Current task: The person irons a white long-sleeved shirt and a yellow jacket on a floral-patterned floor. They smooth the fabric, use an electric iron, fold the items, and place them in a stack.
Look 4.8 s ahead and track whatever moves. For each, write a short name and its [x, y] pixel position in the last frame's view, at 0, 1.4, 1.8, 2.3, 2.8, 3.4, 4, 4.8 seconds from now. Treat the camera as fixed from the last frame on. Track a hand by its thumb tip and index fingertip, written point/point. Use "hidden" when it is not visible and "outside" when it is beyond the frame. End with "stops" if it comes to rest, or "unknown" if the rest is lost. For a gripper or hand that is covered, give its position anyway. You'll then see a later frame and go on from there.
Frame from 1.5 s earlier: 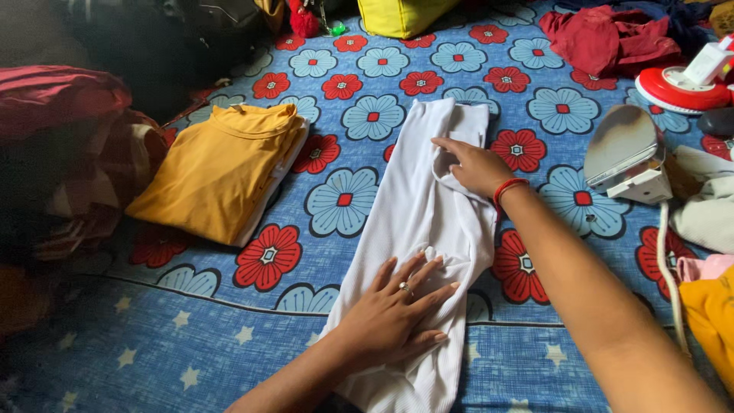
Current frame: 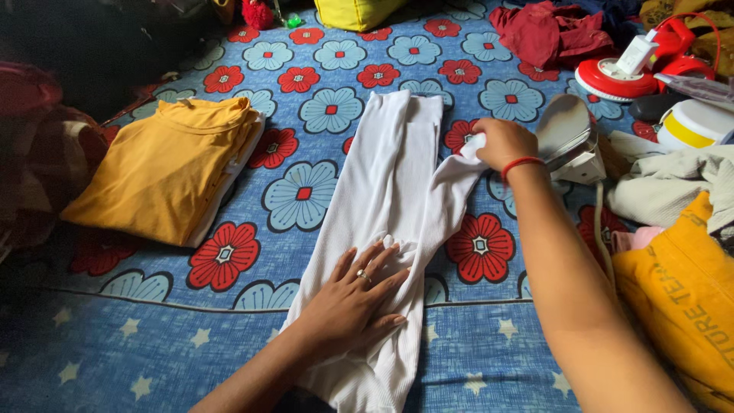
white long-sleeved shirt: [378, 235] [375, 234] [377, 231] [375, 230] [379, 230] [387, 235] [391, 231] [388, 224]
left hand: [406, 322]/[408, 269] [402, 323]/[408, 267] [403, 322]/[411, 267] [401, 322]/[407, 267] [399, 318]/[404, 271] [357, 287]/[352, 277] [342, 305]/[351, 275] [342, 314]/[358, 292]
right hand: [482, 155]/[477, 134] [531, 107]/[528, 97] [500, 144]/[478, 131] [521, 127]/[511, 128] [533, 87]/[530, 75] [485, 52]/[478, 41] [403, 111]/[400, 89] [392, 96]/[390, 95]

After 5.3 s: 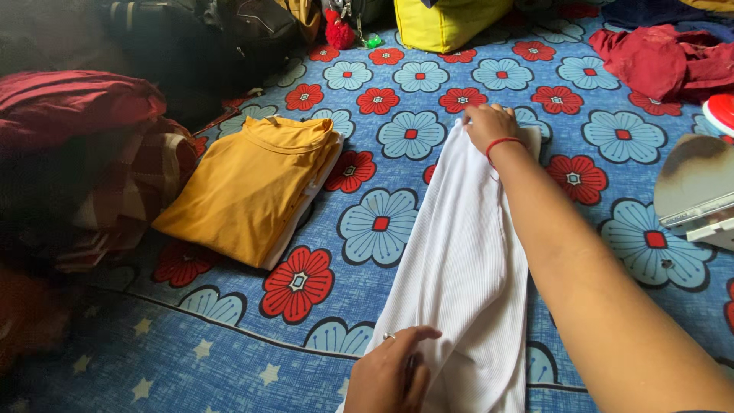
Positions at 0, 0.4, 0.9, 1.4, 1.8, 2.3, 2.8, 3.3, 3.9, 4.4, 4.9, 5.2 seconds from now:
white long-sleeved shirt: [470, 258] [468, 258] [462, 256] [466, 255] [457, 272] [457, 275] [451, 268] [455, 259] [456, 261] [456, 263] [452, 266] [447, 281]
electric iron: [702, 189] [702, 189] [702, 189] [702, 189] [702, 189] [702, 189] [702, 189] [702, 189] [702, 189] [681, 183] [643, 182] [535, 246]
left hand: [421, 361]/[433, 333] [441, 366]/[433, 306] [457, 400]/[446, 324] [457, 399]/[446, 324] [454, 400]/[454, 329] [438, 327]/[450, 303] [441, 326]/[458, 282] [441, 327]/[460, 282] unknown
right hand: [465, 128]/[467, 124] [436, 178]/[449, 153] [436, 168]/[449, 143] [442, 154]/[451, 129] [450, 246]/[443, 213] [464, 366]/[444, 314] [590, 206]/[588, 190] outside outside [700, 164]/[704, 176] [628, 151]/[645, 122] [517, 208]/[496, 158]

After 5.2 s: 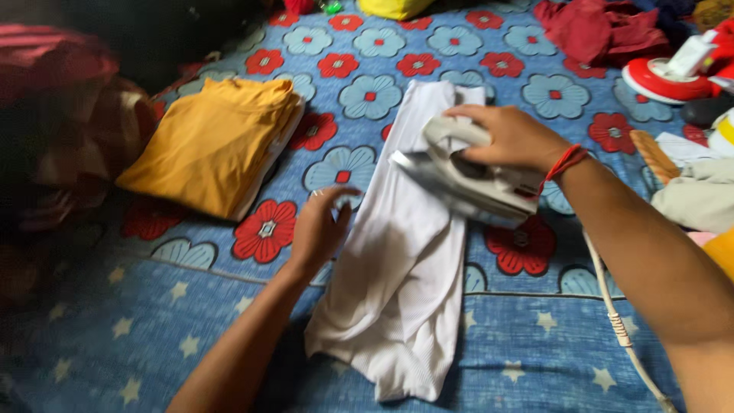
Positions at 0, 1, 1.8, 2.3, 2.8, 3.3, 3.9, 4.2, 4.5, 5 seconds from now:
white long-sleeved shirt: [407, 224] [415, 199] [405, 222] [417, 211] [417, 210] [420, 218] [416, 225] [415, 218] [420, 216] [427, 222]
electric iron: [470, 172] [421, 253] [415, 268] [416, 272] [414, 278] [416, 282] [431, 295] [416, 301] [412, 301] [416, 312]
left hand: [348, 207]/[358, 193] [342, 251]/[337, 234] [323, 300]/[310, 272] [349, 326]/[346, 292] [382, 385]/[404, 342] [418, 363]/[408, 346] [353, 215]/[358, 212] [358, 231]/[377, 216] [374, 238]/[391, 227] [366, 227]/[383, 203]
right hand: [463, 155]/[445, 113] [429, 229]/[420, 205] [417, 243]/[406, 220] [412, 248]/[396, 225] [410, 249]/[398, 226] [407, 264]/[394, 239] [423, 276]/[407, 255] [421, 283]/[400, 262] [411, 289]/[395, 270] [412, 295]/[401, 276]

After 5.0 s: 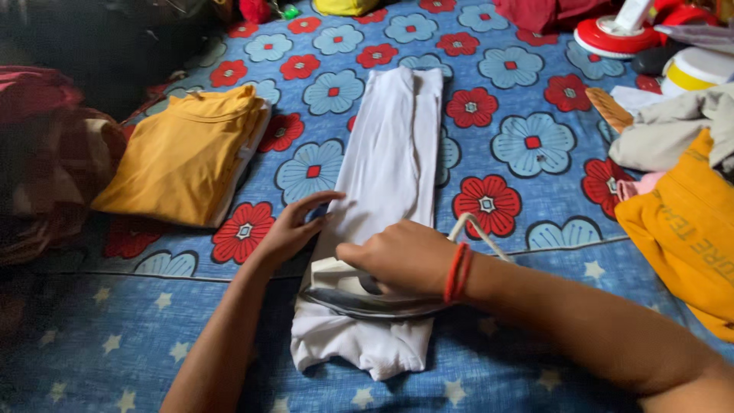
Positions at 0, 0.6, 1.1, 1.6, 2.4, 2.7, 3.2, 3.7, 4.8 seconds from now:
white long-sleeved shirt: [384, 204] [383, 208] [383, 234] [383, 227] [380, 217] [382, 214] [377, 202] [375, 205] [366, 192]
electric iron: [376, 289] [428, 213] [381, 203] [375, 204] [380, 176] [397, 178] [388, 155] [398, 149] [382, 119]
left hand: [331, 220]/[344, 194] [294, 210]/[297, 201] [359, 273]/[362, 264] [365, 274]/[385, 262] [361, 282]/[395, 264] [367, 255]/[382, 218] [380, 262]/[382, 218] stops
right hand: [373, 275]/[361, 258] [427, 199]/[412, 175] [375, 186]/[366, 172] [369, 186]/[354, 173] [376, 144]/[371, 138] [393, 160]/[385, 145] [385, 123]/[384, 121] [391, 136]/[388, 119] [360, 83]/[365, 78]

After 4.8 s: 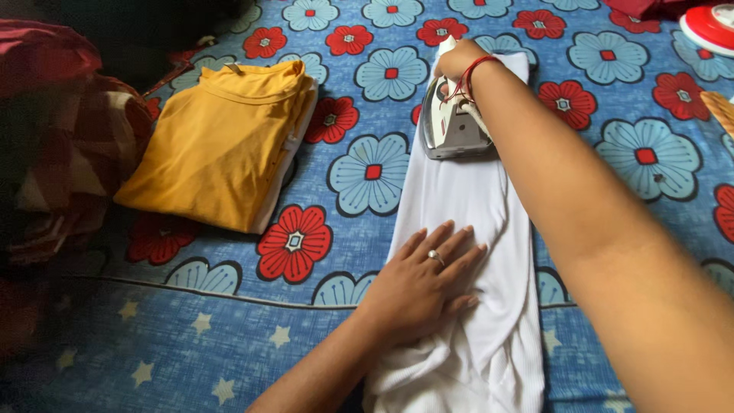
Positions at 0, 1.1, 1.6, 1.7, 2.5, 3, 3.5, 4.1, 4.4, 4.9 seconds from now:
white long-sleeved shirt: [464, 212] [490, 243] [473, 222] [471, 214] [466, 207] [469, 212] [485, 243] [478, 247] stops
electric iron: [454, 115] [454, 163] [458, 124] [457, 112] [444, 90] [441, 122] [443, 169] [458, 177] [470, 185] [506, 198]
left hand: [475, 301]/[480, 245] [482, 306]/[477, 296] [482, 301]/[482, 289] [479, 299]/[479, 285] [481, 299]/[481, 288] [481, 302]/[482, 290] [497, 317]/[492, 305] [492, 314]/[495, 298] [492, 316]/[495, 301] [494, 329]/[515, 297]
right hand: [437, 72]/[440, 66] [434, 118]/[433, 123] [440, 81]/[441, 85] [443, 71]/[443, 74] [433, 50]/[433, 51] [426, 77]/[426, 82] [421, 123]/[433, 116] [442, 149]/[442, 134] [454, 163]/[436, 136] [503, 178]/[483, 153]

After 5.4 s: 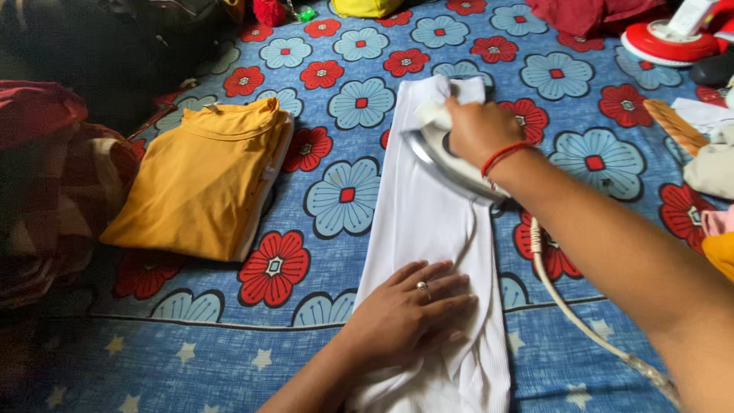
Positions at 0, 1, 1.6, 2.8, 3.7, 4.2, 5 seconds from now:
white long-sleeved shirt: [434, 229] [432, 220] [432, 227] [430, 214] [430, 221] [430, 226] [431, 232]
electric iron: [455, 155] [488, 129] [456, 170] [449, 100] [485, 121] [496, 132] [513, 156]
left hand: [459, 340]/[472, 302] [448, 325]/[464, 286] [453, 321]/[455, 268] [451, 314]/[451, 263] [451, 315]/[455, 264] [452, 319]/[455, 268] [455, 323]/[457, 272]
right hand: [459, 125]/[452, 109] [489, 110]/[481, 98] [459, 150]/[445, 130] [460, 71]/[456, 58] [489, 100]/[477, 85] [502, 114]/[491, 97] [516, 139]/[503, 115]

